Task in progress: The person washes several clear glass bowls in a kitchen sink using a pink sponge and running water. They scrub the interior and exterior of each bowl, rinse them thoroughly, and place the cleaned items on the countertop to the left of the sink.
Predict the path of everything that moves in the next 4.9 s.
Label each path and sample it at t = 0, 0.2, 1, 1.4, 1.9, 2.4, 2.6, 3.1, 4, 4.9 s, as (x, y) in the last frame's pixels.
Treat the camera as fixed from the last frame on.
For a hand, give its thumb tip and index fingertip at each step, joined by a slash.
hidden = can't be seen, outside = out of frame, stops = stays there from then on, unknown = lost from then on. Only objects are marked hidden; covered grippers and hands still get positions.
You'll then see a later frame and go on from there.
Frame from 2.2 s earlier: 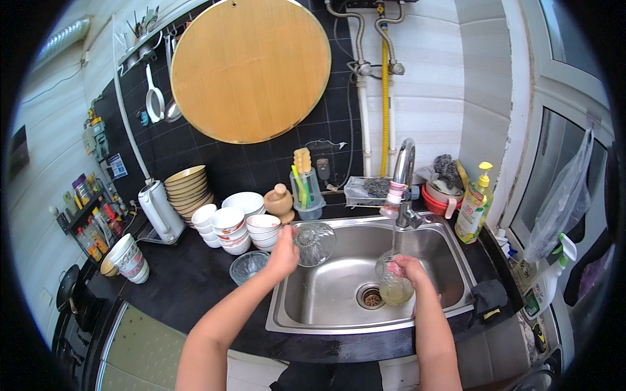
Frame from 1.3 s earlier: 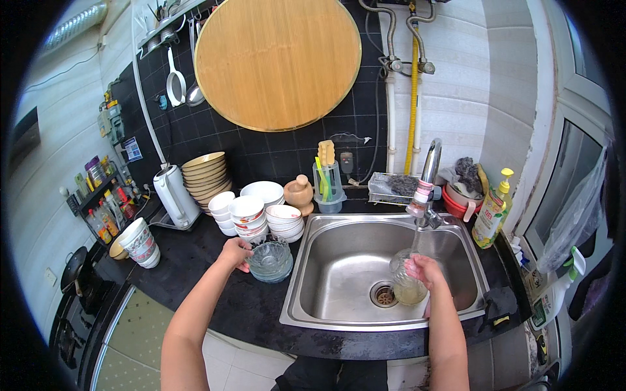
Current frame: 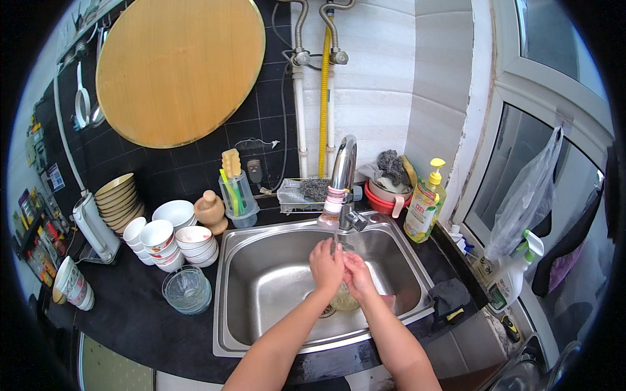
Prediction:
clear glass bowl: (341, 260) (328, 270) (323, 269) (334, 265) (327, 260) (328, 271) (335, 272) (325, 267) (331, 266) (331, 274)
left hand: (340, 247)/(330, 240) (321, 238)/(326, 242) (335, 280)/(334, 272) (334, 275)/(334, 271) (311, 263)/(318, 261) (320, 271)/(315, 271) (326, 275)/(324, 272) (316, 273)/(308, 266) (351, 292)/(346, 281) (324, 275)/(322, 272)
right hand: (346, 258)/(344, 256) (344, 255)/(339, 252) (321, 273)/(316, 260) (347, 250)/(345, 250) (345, 257)/(341, 252) (332, 293)/(328, 287) (337, 289)/(330, 270) (330, 300)/(321, 283) (350, 262)/(352, 257) (343, 276)/(347, 277)

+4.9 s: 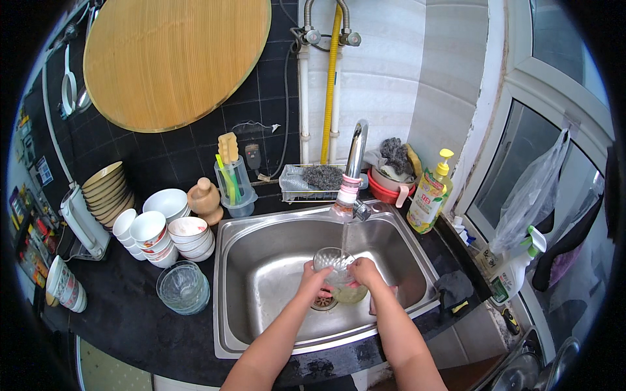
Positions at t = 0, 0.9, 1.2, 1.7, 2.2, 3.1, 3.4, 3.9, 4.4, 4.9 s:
clear glass bowl: (334, 266) (331, 267) (343, 265) (355, 244) (335, 245) (331, 259) (322, 262) (311, 256) (294, 250) (219, 245)
clear glass bowl: (349, 289) (349, 289) (349, 289) (349, 289) (349, 289) (349, 289) (346, 287) (341, 281) (340, 275) (341, 281)
left hand: (327, 267)/(324, 263) (319, 268)/(323, 269) (324, 266)/(324, 246) (340, 267)/(331, 239) (322, 259)/(311, 241) (323, 270)/(316, 261) (313, 271)/(305, 259) (304, 265)/(291, 244) (285, 266)/(281, 237) (195, 247)/(188, 234)
right hand: (346, 267)/(349, 268) (349, 264)/(349, 266) (348, 262)/(345, 264) (368, 241)/(365, 237) (355, 248)/(354, 233) (357, 251)/(350, 260) (352, 308)/(355, 302) (343, 288)/(347, 287) (346, 255)/(341, 258) (347, 251)/(341, 254)

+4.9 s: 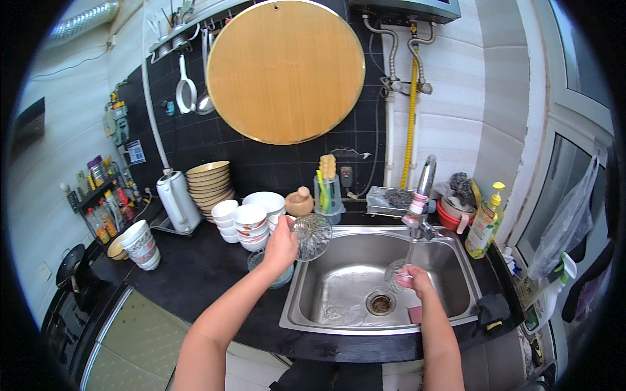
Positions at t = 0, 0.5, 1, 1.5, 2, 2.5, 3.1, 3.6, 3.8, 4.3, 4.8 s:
clear glass bowl: (310, 237) (267, 251) (268, 260) stops
clear glass bowl: (400, 276) (399, 274) (399, 273) (403, 269) (406, 266) (404, 266) (399, 261) (398, 263) (405, 270) (410, 267) (398, 266)
left hand: (292, 233)/(289, 223) (253, 252)/(247, 247) (255, 261)/(246, 255) (290, 244)/(285, 242) (407, 268)/(404, 253) (411, 251)/(407, 251) (383, 253)/(394, 257) (399, 280)/(400, 273) (403, 292)/(406, 284) (405, 286)/(408, 281) (392, 266)/(395, 262)
right hand: (410, 266)/(403, 268) (409, 264)/(403, 267) (411, 263)/(405, 265) (420, 262)/(412, 261) (417, 261)/(411, 258) (409, 261)/(402, 262) (421, 263)/(412, 261) (395, 265)/(400, 253) (405, 257)/(405, 255) (415, 255)/(410, 260) (408, 256)/(403, 264)

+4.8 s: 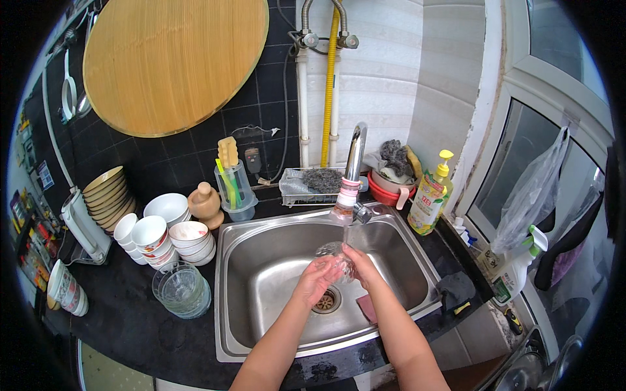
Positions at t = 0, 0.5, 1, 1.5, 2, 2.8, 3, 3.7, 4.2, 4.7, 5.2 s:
clear glass bowl: (335, 263) (330, 258) (340, 259) (333, 262) (340, 265) (334, 262) (338, 266) (333, 271) (344, 270) (358, 253) (334, 247)
left hand: (328, 263)/(331, 257) (317, 255)/(322, 258) (342, 264)/(329, 245) (324, 267)/(316, 257) (326, 268)/(320, 259) (327, 270)/(326, 266) (329, 272)/(332, 273) (324, 273)/(326, 274) (326, 271)/(324, 255) (339, 267)/(341, 245) (316, 257)/(311, 241)
right hand: (345, 247)/(341, 254) (351, 248)/(342, 250) (340, 258)/(338, 256) (338, 288)/(330, 274) (338, 289)/(328, 270) (353, 255)/(356, 253) (353, 271)/(357, 273) (349, 264)/(351, 267) (354, 271)/(353, 271) (365, 248)/(362, 245) (352, 249)/(351, 236)

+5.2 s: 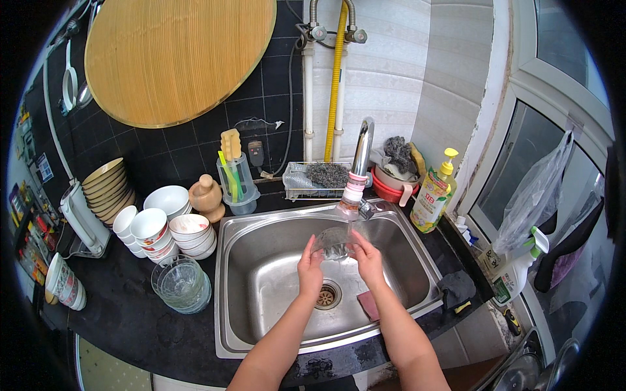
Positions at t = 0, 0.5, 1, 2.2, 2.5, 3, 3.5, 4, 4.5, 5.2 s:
clear glass bowl: (335, 242) (334, 254) (341, 263) (279, 232) (266, 237) (215, 238) (192, 257) (193, 269) (192, 278) (261, 262)
stack of clear glass bowls: (186, 292) (186, 292) (186, 292) (186, 292) (186, 292) (186, 292) (186, 292) (189, 291) (186, 293) (246, 254)
left hand: (318, 252)/(313, 236) (322, 261)/(320, 252) (334, 268)/(326, 259) (242, 254)/(256, 223) (231, 257)/(236, 225) (189, 243)/(182, 229) (171, 259)/(163, 252) (179, 269)/(180, 271) (182, 286)/(196, 283) (244, 277)/(216, 225)
right hand: (354, 245)/(353, 232) (355, 248)/(356, 239) (359, 263)/(361, 266) (308, 235)/(313, 230) (294, 239)/(303, 236) (244, 237)/(250, 244) (216, 251)/(227, 266) (203, 254)/(228, 258) (208, 283)/(205, 286) (276, 271)/(285, 215)

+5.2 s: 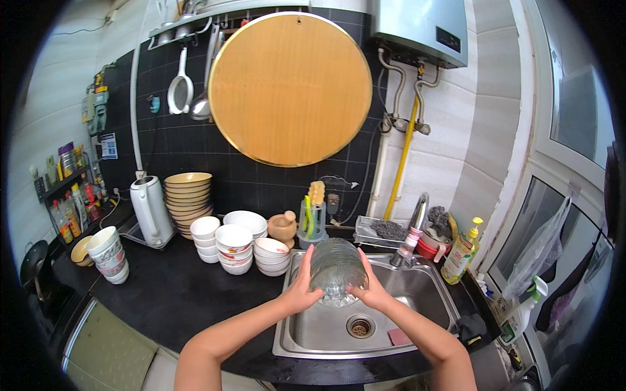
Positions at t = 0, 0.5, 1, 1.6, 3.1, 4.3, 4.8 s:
clear glass bowl: (337, 281) (349, 275) (349, 278) (352, 281) (223, 286) (177, 247) (177, 245)
stack of clear glass bowls: (337, 269) (352, 263) (351, 267) (353, 270) (219, 290) (177, 252) (178, 251)
left hand: (321, 290)/(311, 247) (332, 291)/(328, 250) (332, 293)/(330, 258) (339, 299)/(331, 261) (213, 299)/(222, 293) (169, 246)/(170, 258) (168, 243)/(164, 244)
right hand: (347, 289)/(360, 251) (361, 287)/(380, 247) (360, 291)/(378, 251) (360, 293)/(382, 256) (228, 272)/(238, 279) (266, 285)/(264, 277) (266, 289)/(261, 281)

